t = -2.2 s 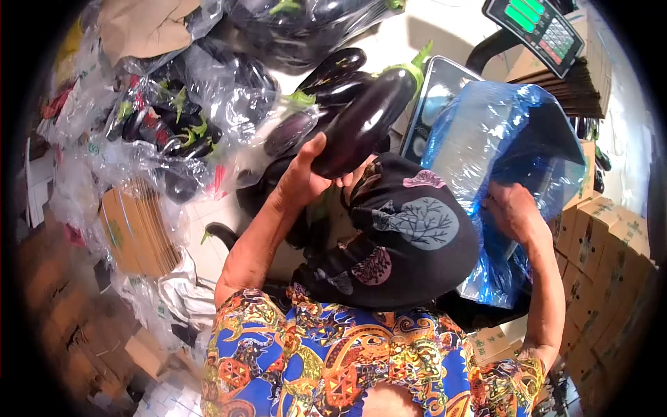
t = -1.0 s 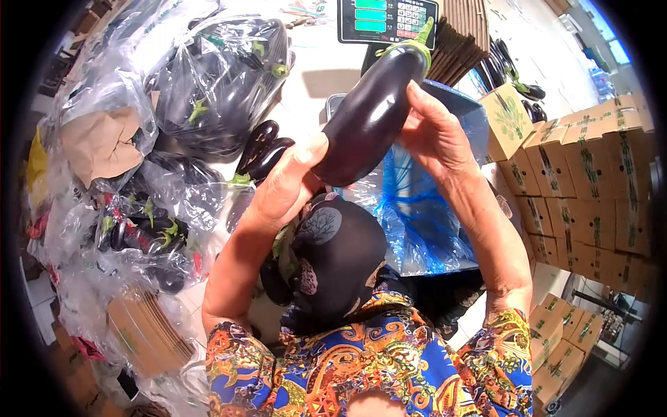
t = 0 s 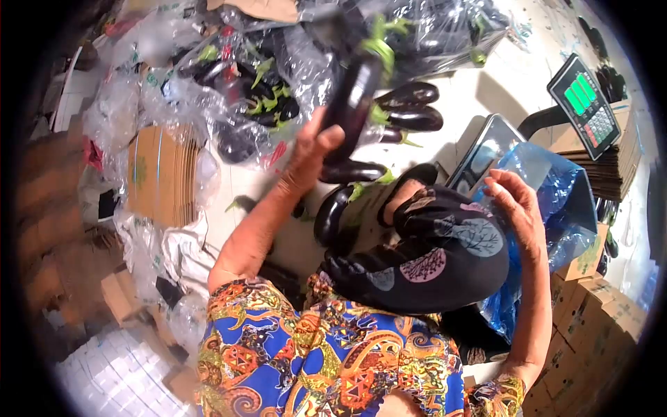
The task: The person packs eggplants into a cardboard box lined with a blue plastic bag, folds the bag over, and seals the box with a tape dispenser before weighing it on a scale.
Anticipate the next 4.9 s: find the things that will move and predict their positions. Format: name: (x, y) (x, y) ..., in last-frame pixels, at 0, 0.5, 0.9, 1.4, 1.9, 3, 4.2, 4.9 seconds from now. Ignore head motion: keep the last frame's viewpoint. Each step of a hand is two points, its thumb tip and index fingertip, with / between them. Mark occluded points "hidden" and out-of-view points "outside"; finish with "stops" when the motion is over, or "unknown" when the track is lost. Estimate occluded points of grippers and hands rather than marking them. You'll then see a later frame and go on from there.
large glossy purple eggplant: (352, 104) (379, 152) (370, 164) stops
smooth dark eggplant: (352, 172) (355, 173) (356, 173) (337, 183) (337, 207) (332, 191) hidden (320, 215)
open clear plastic bag of eggplants with red print: (266, 94) (266, 94) (266, 94) (266, 94) (266, 94) (266, 94) (272, 122) (301, 121)
left hand: (340, 131)/(341, 109) (382, 173)/(384, 145) (339, 180)/(339, 158) (325, 204)/(318, 180) (314, 198)/(330, 207) (334, 219)/(313, 194) (327, 201)/(329, 200) (245, 117)/(247, 101)
right hand: (496, 184)/(491, 174) (478, 184)/(474, 175) (471, 182)/(468, 175) (466, 189)/(464, 179) (464, 185)/(461, 178) (468, 180)/(464, 173) (464, 176)/(459, 173) (466, 160)/(462, 154)

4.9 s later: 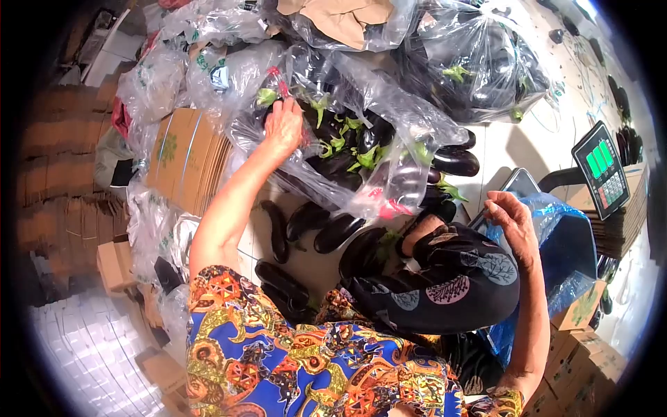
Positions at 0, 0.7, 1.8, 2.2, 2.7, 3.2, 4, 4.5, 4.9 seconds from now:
curved eggplant with a long scar: (271, 113) (278, 86) (520, 185) (557, 211) (566, 213) (562, 229) (579, 372) (415, 404) hidden
open clear plastic bag of eggplants with red print: (344, 141) (339, 135) (367, 136) (367, 136) (367, 136) (367, 136) hidden hidden hidden
left hand: (292, 124)/(297, 109) (274, 95)/(274, 86) (432, 217)/(445, 195) (491, 243)/(499, 184) (494, 169)/(520, 199) (518, 178)/(533, 209) (604, 326)/(587, 321) (563, 313)/(558, 310) (578, 245)/(574, 237)
right hand: (492, 206)/(489, 200) (492, 203)/(489, 198) (529, 217)/(514, 190) (574, 205)/(561, 175) (566, 221)/(559, 192) (558, 222)/(554, 196) (578, 390)/(585, 375) (417, 404)/(422, 399) outside

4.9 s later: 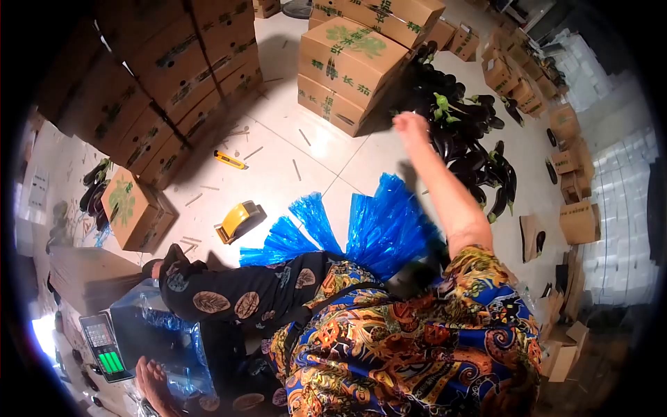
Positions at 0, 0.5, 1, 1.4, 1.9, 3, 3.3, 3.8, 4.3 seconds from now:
plump dark eggplant: hidden hidden hidden hidden outside (287, 393) stops
left hand: (139, 363)/(140, 356) outside outside outside outside (296, 399)/(286, 406) outside outside outside
right hand: (404, 113)/(402, 113) (154, 262)/(152, 257) (169, 394)/(168, 390) (181, 397)/(180, 388) (182, 389)/(183, 383) (185, 386)/(185, 381) (187, 386)/(188, 380) (190, 391)/(192, 386) (186, 401)/(187, 396)

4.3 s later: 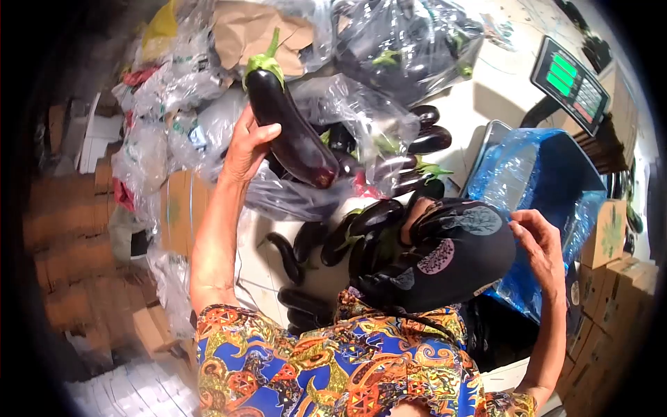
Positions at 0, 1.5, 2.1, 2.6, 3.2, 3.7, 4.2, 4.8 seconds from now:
open clear plastic bag of eggplants with red print: (318, 151) (318, 151) (319, 150) (315, 152) (340, 154) (331, 151) stops
long eggplant with a reddish tip: (289, 130) hidden hidden hidden hidden hidden (521, 250) hidden
straight dark eggplant with a green stem: hidden hidden hidden (259, 144) (298, 135) (525, 124) (564, 249) (528, 256)
left hand: (274, 125)/(279, 96) (386, 164)/(390, 164) (320, 138)/(321, 134) (251, 151)/(246, 129) (289, 146)/(307, 133) (513, 162)/(532, 121) (532, 192)/(543, 178) (416, 185)/(420, 176)
right hand: (516, 225)/(514, 220) (515, 211)/(505, 208) (515, 252)/(514, 245) (520, 262)/(520, 253) (522, 239)/(528, 230) (586, 220)/(550, 214) (569, 231)/(555, 234) (537, 228)/(528, 232)

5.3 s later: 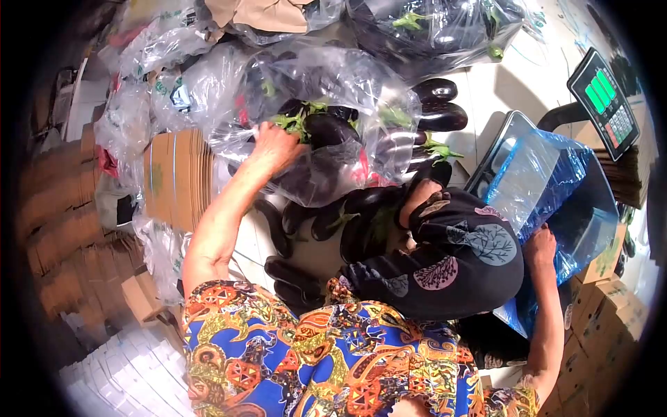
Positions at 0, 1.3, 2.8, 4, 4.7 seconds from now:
thick curved purple eggplant: hidden (338, 95) (593, 256) (568, 267) (552, 254)
left hand: (298, 149)/(294, 142) (300, 72)/(347, 78) (574, 210)/(575, 195) (540, 251)/(561, 232) (507, 191)/(507, 179)
right hand: (529, 238)/(533, 229) (525, 245)/(530, 232) (591, 246)/(578, 230) (580, 238)/(572, 234) (575, 226)/(558, 224)

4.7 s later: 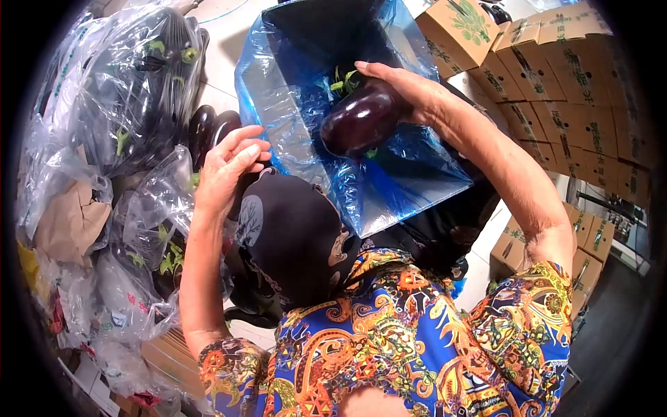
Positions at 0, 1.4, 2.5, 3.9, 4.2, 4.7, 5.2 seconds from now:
thick curved purple eggplant: (365, 117) (378, 106) (365, 119) stops
purple eggplant with a cross-shaped scar: hidden hidden (152, 285) (380, 88) (353, 107) (344, 103) (360, 97)
left hand: (257, 146)/(260, 131) (181, 261)/(180, 256) (134, 297)/(158, 269) (247, 94)/(255, 78) (241, 123)/(247, 112) (246, 160)/(248, 151) (248, 164)/(251, 156)
right hand: (355, 64)/(357, 78) (385, 120)/(369, 80) (373, 127)/(355, 98) (403, 101)/(403, 115) (336, 104)/(353, 108) (361, 149)/(379, 96) (372, 113)/(386, 111)

